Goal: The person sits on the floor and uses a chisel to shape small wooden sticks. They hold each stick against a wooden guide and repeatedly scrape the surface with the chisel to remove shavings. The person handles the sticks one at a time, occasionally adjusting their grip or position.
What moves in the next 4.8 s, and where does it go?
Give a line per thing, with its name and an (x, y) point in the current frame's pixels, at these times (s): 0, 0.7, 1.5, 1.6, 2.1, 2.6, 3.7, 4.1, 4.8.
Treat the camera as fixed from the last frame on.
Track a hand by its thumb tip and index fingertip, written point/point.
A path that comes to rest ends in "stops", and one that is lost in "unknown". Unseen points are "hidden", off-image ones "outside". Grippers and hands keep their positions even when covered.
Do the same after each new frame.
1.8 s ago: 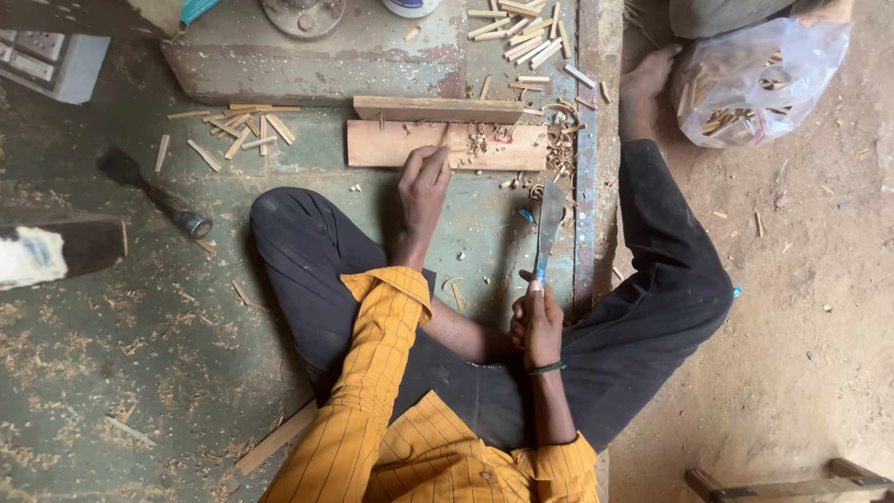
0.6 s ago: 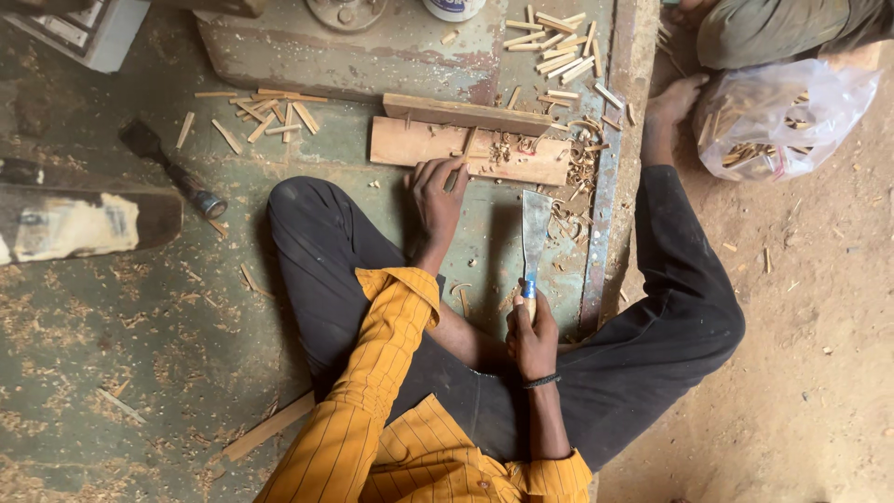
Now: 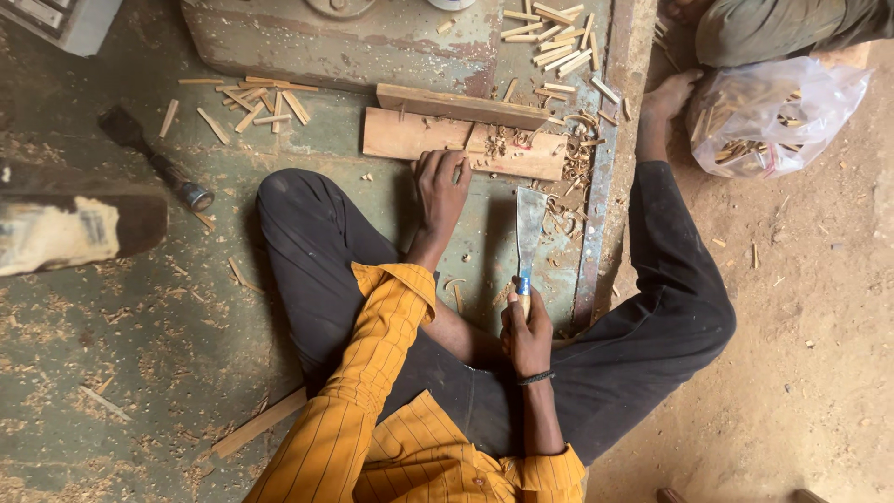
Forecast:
wide chisel with blue-banded handle: (527, 254) (512, 239) (471, 182) (469, 178) (569, 261) (634, 243) (583, 242) (569, 236) (509, 230)
small wooden stick: (468, 138) (472, 140) (469, 142) (468, 142) (466, 143) (557, 263) (463, 140) (471, 131) (453, 134)
left hand: (464, 160)/(462, 156) (474, 166)/(447, 129) (453, 144)/(406, 121) (456, 143)/(407, 121) (464, 151)/(461, 143) (537, 261)/(541, 248) (465, 150)/(463, 135) (477, 129)/(475, 120) (460, 162)/(454, 140)
right hand: (513, 295)/(512, 283) (503, 282)/(526, 248) (466, 227)/(480, 192) (464, 217)/(478, 182) (534, 295)/(533, 297) (591, 275)/(584, 273) (548, 284)/(545, 284) (538, 278)/(537, 276) (497, 278)/(526, 238)

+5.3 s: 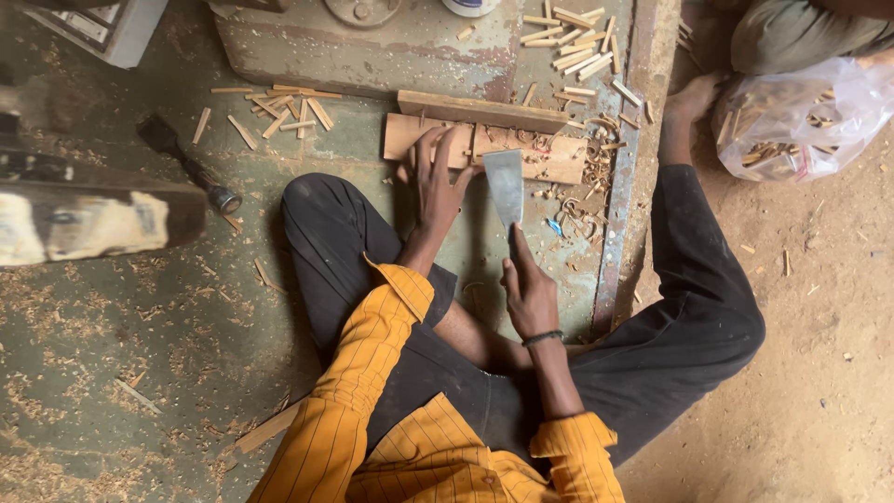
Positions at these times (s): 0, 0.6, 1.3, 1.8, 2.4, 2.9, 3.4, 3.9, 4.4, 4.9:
wide chisel with blue-banded handle: (510, 215) (486, 199) (483, 185) (484, 208) (534, 254) (531, 255) (556, 256) (703, 292) (674, 274) (675, 277)
small wooden stick: (474, 141) (474, 141) (474, 141) (474, 141) (474, 141) (475, 142) (288, 112) hidden hidden hidden
left hand: (474, 171)/(455, 129) (464, 164)/(423, 120) (458, 162)/(426, 120) (455, 161)/(437, 126) (477, 162)/(470, 150) (467, 154)/(463, 152) (295, 120)/(297, 129) (497, 164)/(497, 142) (460, 134)/(462, 129) (488, 161)/(488, 146)
right hand: (506, 260)/(521, 220) (483, 243)/(493, 206) (479, 226)/(493, 191) (469, 253)/(481, 233) (523, 295)/(523, 278) (521, 295)/(522, 276) (545, 303)/(538, 290) (668, 321)/(672, 299) (647, 311)/(644, 290) (644, 311)/(642, 293)

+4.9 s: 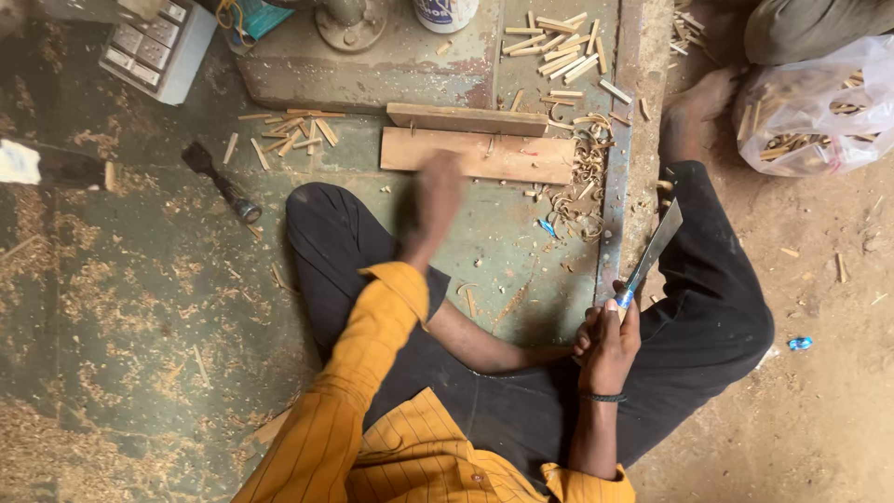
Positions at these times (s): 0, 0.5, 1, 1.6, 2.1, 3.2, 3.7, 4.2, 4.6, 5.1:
wide chisel with blue-banded handle: (644, 267) (633, 266) (601, 172) (607, 215) (618, 216) (620, 196) (620, 250) (608, 254) (607, 244) (620, 252)
flat pale wooden board: (478, 155) (478, 155) (476, 153) (472, 214) (462, 209) (465, 152) stops
thin wooden strip: hidden hidden hidden hidden hidden hidden (448, 145) (459, 147) (466, 163) hidden
left hand: (461, 162)/(459, 148) (461, 158)/(463, 139) (375, 151)/(373, 122) (406, 164)/(397, 144) (456, 186)/(468, 159) (462, 168)/(440, 157) (450, 163)/(437, 130) (468, 155)/(458, 145) (456, 163)/(459, 155) (574, 67)/(589, 58)
right hand: (612, 302)/(614, 285) (602, 300)/(605, 289) (564, 202)/(584, 188) (577, 249)/(585, 242) (581, 254)/(599, 251) (579, 248)/(594, 224) (585, 291)/(595, 272) (576, 296)/(584, 279) (577, 290)/(587, 277) (590, 291)/(597, 277)

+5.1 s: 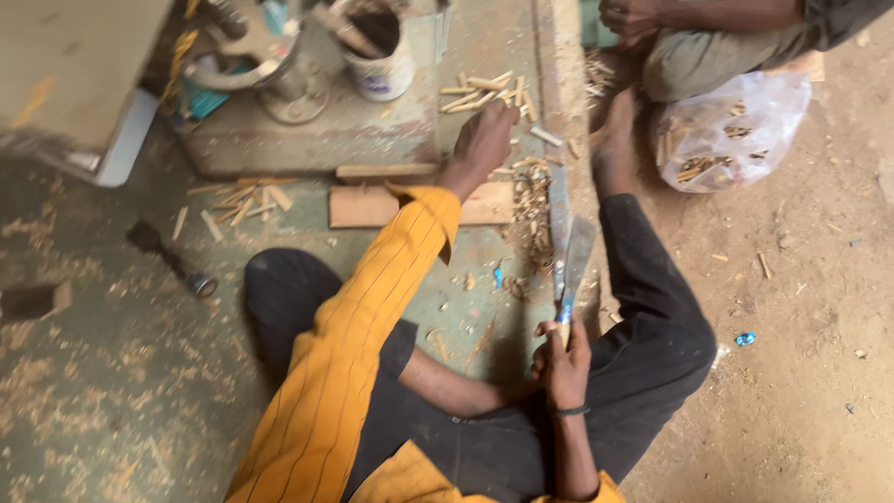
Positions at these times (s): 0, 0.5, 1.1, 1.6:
wide chisel with blue-banded handle: (571, 284) (589, 280) (559, 282) (547, 281)
small pale wooden stick: hidden (528, 90) (408, 209) (416, 197)
left hand: (505, 124)/(517, 115) (515, 107)/(526, 86) (404, 221)/(400, 217) (421, 220)/(417, 211)
right hand: (550, 324)/(554, 309) (570, 321)/(572, 304) (544, 321)/(543, 317) (530, 322)/(532, 315)

